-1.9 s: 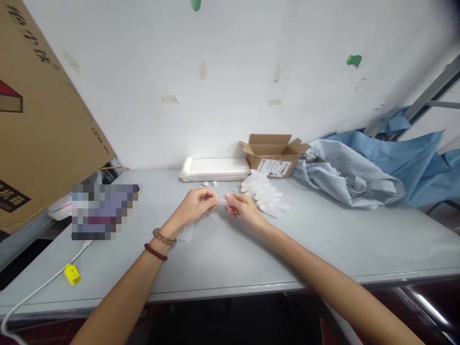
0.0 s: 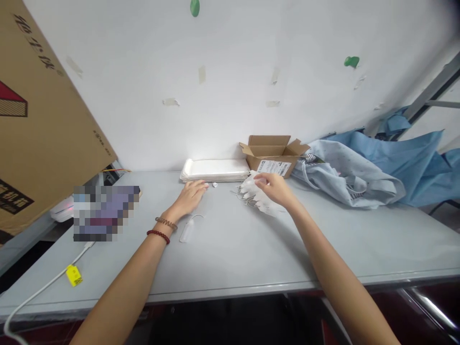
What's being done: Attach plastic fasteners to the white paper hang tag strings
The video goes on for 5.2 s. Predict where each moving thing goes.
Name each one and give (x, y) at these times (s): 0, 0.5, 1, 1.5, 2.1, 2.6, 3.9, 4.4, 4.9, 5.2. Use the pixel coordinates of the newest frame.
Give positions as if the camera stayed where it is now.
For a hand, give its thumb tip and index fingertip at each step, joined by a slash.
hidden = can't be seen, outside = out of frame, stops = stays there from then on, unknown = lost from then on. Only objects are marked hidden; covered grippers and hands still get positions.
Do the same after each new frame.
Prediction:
translucent white tag with string: (187, 231) (187, 231) (184, 235) (202, 223) (215, 196) (215, 199) (223, 202) (228, 202) stops
small white plastic fastener: (206, 185) (206, 185) (206, 186) (207, 187) (210, 190) (212, 190) (217, 196) (219, 198) stops
left hand: (204, 187)/(210, 187) (206, 189)/(211, 189) (207, 189)/(213, 189) (203, 179)/(209, 182) (212, 189)/(211, 192) (213, 192)/(215, 191) (221, 196)/(214, 208) (223, 203)/(224, 200) (224, 201)/(220, 212) (223, 199)/(221, 207)
right hand: (258, 183)/(253, 181) (265, 187)/(261, 184) (195, 237)/(188, 228) (198, 239)/(199, 233) (220, 212)/(215, 212) (220, 211)/(217, 212) (229, 198)/(227, 201) stops

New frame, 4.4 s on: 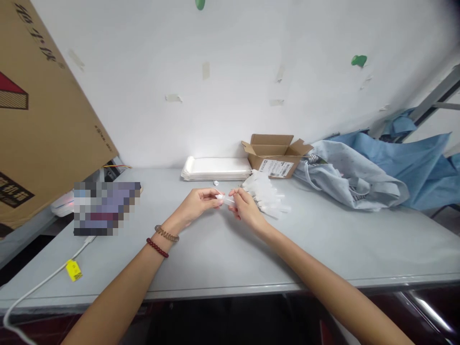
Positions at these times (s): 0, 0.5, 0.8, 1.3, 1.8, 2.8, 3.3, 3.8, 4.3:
left hand: (223, 201)/(224, 198) (224, 199)/(220, 210) (223, 197)/(221, 206) (225, 200)/(224, 205) (219, 192)/(217, 202) (220, 193)/(221, 205) (221, 193)/(218, 207) (223, 200)/(223, 201) (221, 199)/(223, 198)
right hand: (232, 195)/(230, 195) (232, 196)/(229, 196) (232, 194)/(229, 196) (233, 193)/(230, 196) (226, 197)/(226, 197) (229, 193)/(226, 198) (229, 193)/(231, 204) (228, 191)/(236, 204) (228, 191)/(230, 205)

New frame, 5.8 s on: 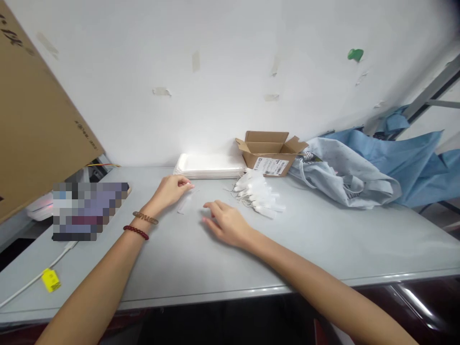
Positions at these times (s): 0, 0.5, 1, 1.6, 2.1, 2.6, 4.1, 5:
translucent white tag with string: (184, 202) (188, 209) (216, 199) (219, 194) (217, 195) (221, 198) stops
small white plastic fastener: (191, 186) (200, 189) (211, 194) (212, 193) (212, 190) (214, 195) stops
left hand: (195, 186)/(192, 188) (196, 205)/(187, 204) (217, 195)/(212, 195) (216, 196)/(216, 193) (215, 191)/(216, 196) (217, 196)/(214, 200) (218, 194)/(216, 205) (219, 198)/(220, 203)
right hand: (206, 219)/(205, 208) (204, 218)/(204, 206) (215, 202)/(222, 194) (217, 202)/(217, 189) (219, 201)/(215, 191) (221, 200)/(218, 196) (219, 198)/(218, 195) (221, 193)/(227, 208)

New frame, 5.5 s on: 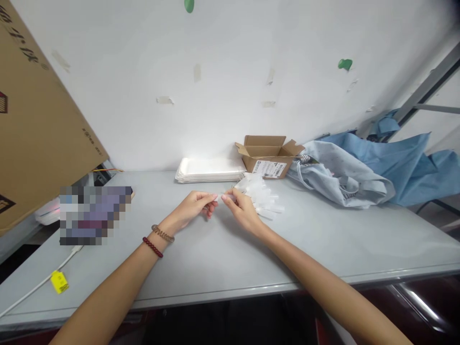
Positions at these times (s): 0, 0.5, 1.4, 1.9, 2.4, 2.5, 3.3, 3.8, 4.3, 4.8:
translucent white tag with string: (221, 198) (219, 199) (226, 196) (230, 192) (227, 194) (227, 194) (224, 198) (224, 199) (228, 195) (227, 201)
small white plastic fastener: (216, 197) (214, 198) (220, 195) (225, 191) (220, 193) (221, 194) (218, 197) (218, 199) (223, 193) (221, 199)
left hand: (219, 195)/(217, 207) (216, 194)/(213, 207) (218, 196)/(217, 206) (215, 192)/(214, 200) (213, 191)/(216, 197) (214, 191)/(216, 197) (216, 194)/(215, 203) (216, 195)/(216, 206) (211, 186)/(215, 193) (215, 197)/(215, 205)
right hand: (224, 196)/(223, 201) (222, 200)/(219, 199) (229, 186)/(239, 201) (235, 182)/(240, 197) (231, 185)/(239, 201) (231, 185)/(239, 201) (228, 192)/(232, 207) (229, 193)/(231, 208) (231, 184)/(236, 199) (230, 191)/(236, 206)

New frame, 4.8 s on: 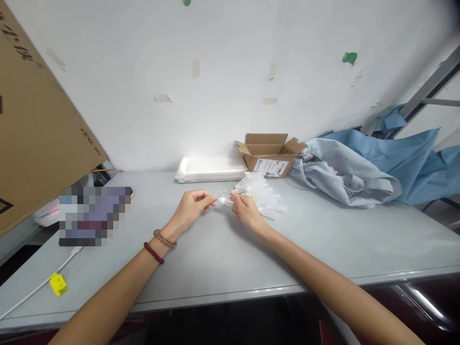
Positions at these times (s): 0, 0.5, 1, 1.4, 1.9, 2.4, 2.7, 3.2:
translucent white tag with string: (228, 201) (221, 194) (200, 184) (199, 186) (197, 189) stops
small white plastic fastener: (222, 199) (215, 193) (195, 185) (193, 187) stops
translucent white tag with string and fastener: hidden hidden hidden (250, 178) (251, 176) (230, 185) (228, 188) (226, 190)
left hand: (216, 197)/(215, 205) (210, 192)/(210, 199) (191, 188)/(193, 190) (188, 187)/(191, 190) (197, 185)/(199, 183) (214, 193)/(215, 198) stops
right hand: (230, 191)/(237, 206) (231, 188)/(232, 193) (249, 181)/(248, 176) (250, 180)/(249, 182) (250, 178)/(246, 174) (237, 183)/(235, 182) (233, 186)/(234, 185) (231, 189)/(232, 188)

